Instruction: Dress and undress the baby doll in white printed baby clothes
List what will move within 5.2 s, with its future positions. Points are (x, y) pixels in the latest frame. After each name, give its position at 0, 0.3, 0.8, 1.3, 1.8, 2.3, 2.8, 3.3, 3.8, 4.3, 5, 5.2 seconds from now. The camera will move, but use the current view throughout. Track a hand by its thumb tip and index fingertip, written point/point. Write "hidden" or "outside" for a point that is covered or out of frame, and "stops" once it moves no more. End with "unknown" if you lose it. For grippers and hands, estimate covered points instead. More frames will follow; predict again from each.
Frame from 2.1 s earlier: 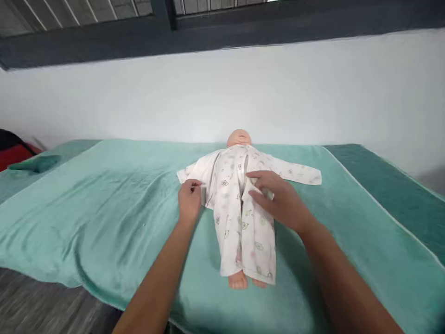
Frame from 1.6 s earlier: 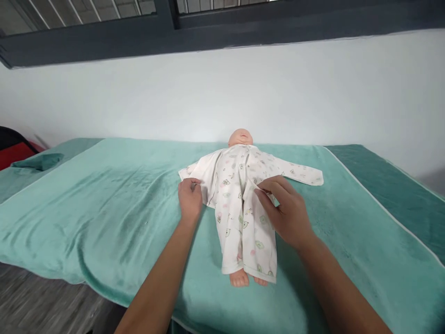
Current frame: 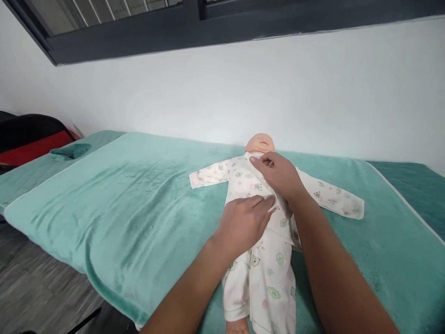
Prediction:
white printed baby shirt: (252, 184) (251, 184) (260, 193) stops
left hand: (272, 209)/(275, 201) (271, 211)/(275, 201) (257, 152)/(263, 152) (260, 153)/(260, 154) (263, 149)/(264, 151) (262, 150)/(261, 151) (260, 155)/(261, 150) (258, 157)/(264, 154) (259, 155)/(267, 155) (257, 155)/(268, 155) (256, 155)/(261, 157) (257, 156)/(262, 154)
right hand: (252, 158)/(263, 169) (258, 165)/(263, 167) (276, 153)/(279, 158) (270, 155)/(273, 161) (268, 149)/(266, 150) (262, 155)/(264, 152) (259, 159)/(262, 152) (269, 157)/(266, 159) (271, 158)/(264, 159) (272, 157)/(262, 157) (276, 158)/(271, 155) (270, 156)/(274, 163)

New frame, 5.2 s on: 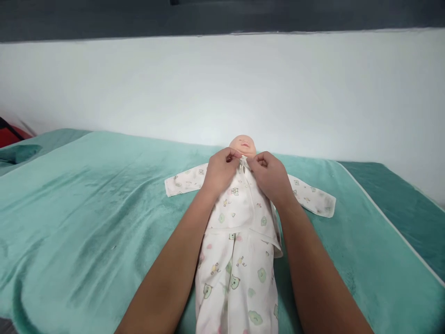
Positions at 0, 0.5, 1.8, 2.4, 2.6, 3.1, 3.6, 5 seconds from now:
left hand: (236, 160)/(242, 157) (240, 170)/(244, 169) (248, 166)/(246, 165) (240, 172)/(241, 173) (237, 178)/(238, 183) (244, 190)/(239, 192) (241, 191)/(241, 191) (247, 187)/(247, 187)
right hand: (250, 160)/(254, 167) (247, 171)/(250, 176) (246, 177)/(241, 169) (245, 196)/(253, 191) (240, 187)/(252, 193) (250, 183)/(252, 187) (249, 192)/(257, 199) (254, 188)/(251, 187)

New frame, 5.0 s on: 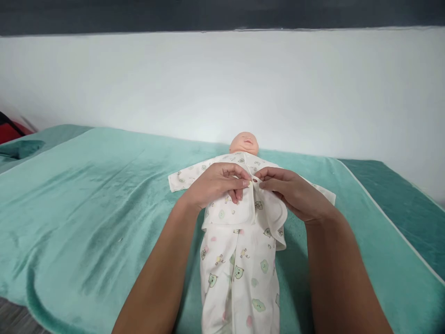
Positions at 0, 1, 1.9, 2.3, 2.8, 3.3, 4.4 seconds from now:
left hand: (251, 182)/(251, 182) (252, 184)/(248, 183) (253, 183)/(245, 180) (252, 185)/(245, 178) (250, 189)/(246, 188) (248, 191)/(246, 184) (246, 185)/(246, 185)
right hand: (257, 183)/(255, 182) (253, 178)/(256, 185) (247, 194)/(252, 184) (250, 188)/(252, 184) (248, 186)/(250, 185) (247, 189)/(248, 185) (246, 189)/(251, 186)

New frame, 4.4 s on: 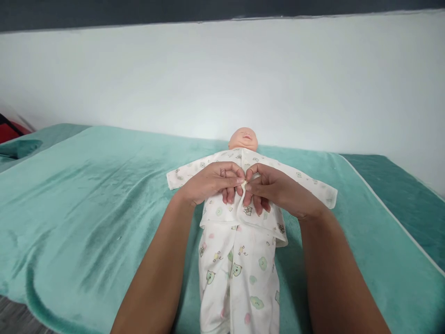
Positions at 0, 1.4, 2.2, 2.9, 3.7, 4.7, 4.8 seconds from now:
white printed baby shirt: (243, 197) (242, 195) (243, 191) (244, 191) (243, 185) stops
left hand: (244, 181)/(244, 181) (249, 180)/(235, 190) (242, 155)/(247, 148) (242, 159)/(250, 153) (173, 183)/(171, 167) (170, 177)/(159, 156) (170, 176)/(160, 155)
right hand: (245, 185)/(249, 182) (247, 184)/(251, 179) (248, 161)/(240, 152) (251, 161)/(241, 155) (328, 194)/(332, 190) (326, 195)/(333, 178) (324, 195)/(333, 178)

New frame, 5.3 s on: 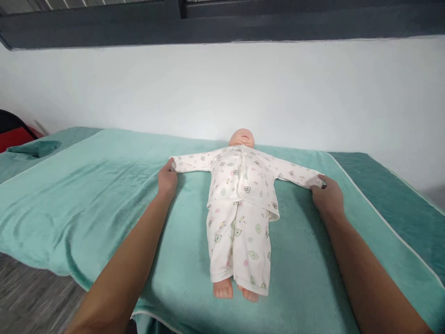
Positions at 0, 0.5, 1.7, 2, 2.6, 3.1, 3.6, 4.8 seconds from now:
white printed baby pants: (238, 243) (238, 243) (238, 243) (238, 243) (235, 228) (236, 233) (236, 236) (236, 243)
left hand: (178, 170)/(174, 158) (177, 171)/(174, 160) (210, 210)/(211, 207) (204, 205)/(203, 210) (205, 205)/(202, 212) stops
right hand: (313, 186)/(315, 176) (309, 184)/(316, 172) (274, 213)/(276, 214) (277, 216)/(281, 217) (238, 282)/(232, 285) (217, 285)/(218, 300) (222, 287)/(219, 295) (266, 309)/(260, 303)

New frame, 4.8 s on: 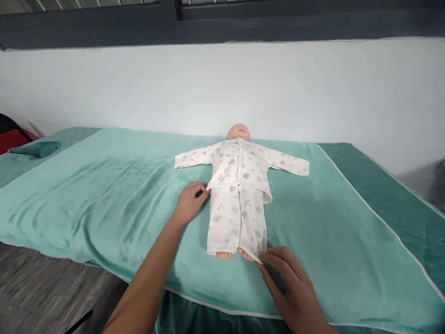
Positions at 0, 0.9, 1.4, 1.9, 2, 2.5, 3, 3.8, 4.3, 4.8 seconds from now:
left hand: (209, 189)/(207, 196) (208, 189)/(207, 196) (209, 189)/(208, 195) (211, 192)/(211, 186) (211, 192)/(212, 190) (207, 194)/(207, 198) (210, 192)/(208, 197) (208, 193)/(207, 200) (210, 192)/(208, 198) (197, 191)/(205, 184)
right hand: (263, 265)/(259, 260) (264, 254)/(257, 260) (262, 263)/(264, 262) (249, 186)/(250, 178) (241, 184)/(237, 180) (244, 187)/(240, 190) (246, 184)/(244, 177) (239, 180)/(233, 170) (240, 181)/(232, 174) (263, 180)/(262, 189)

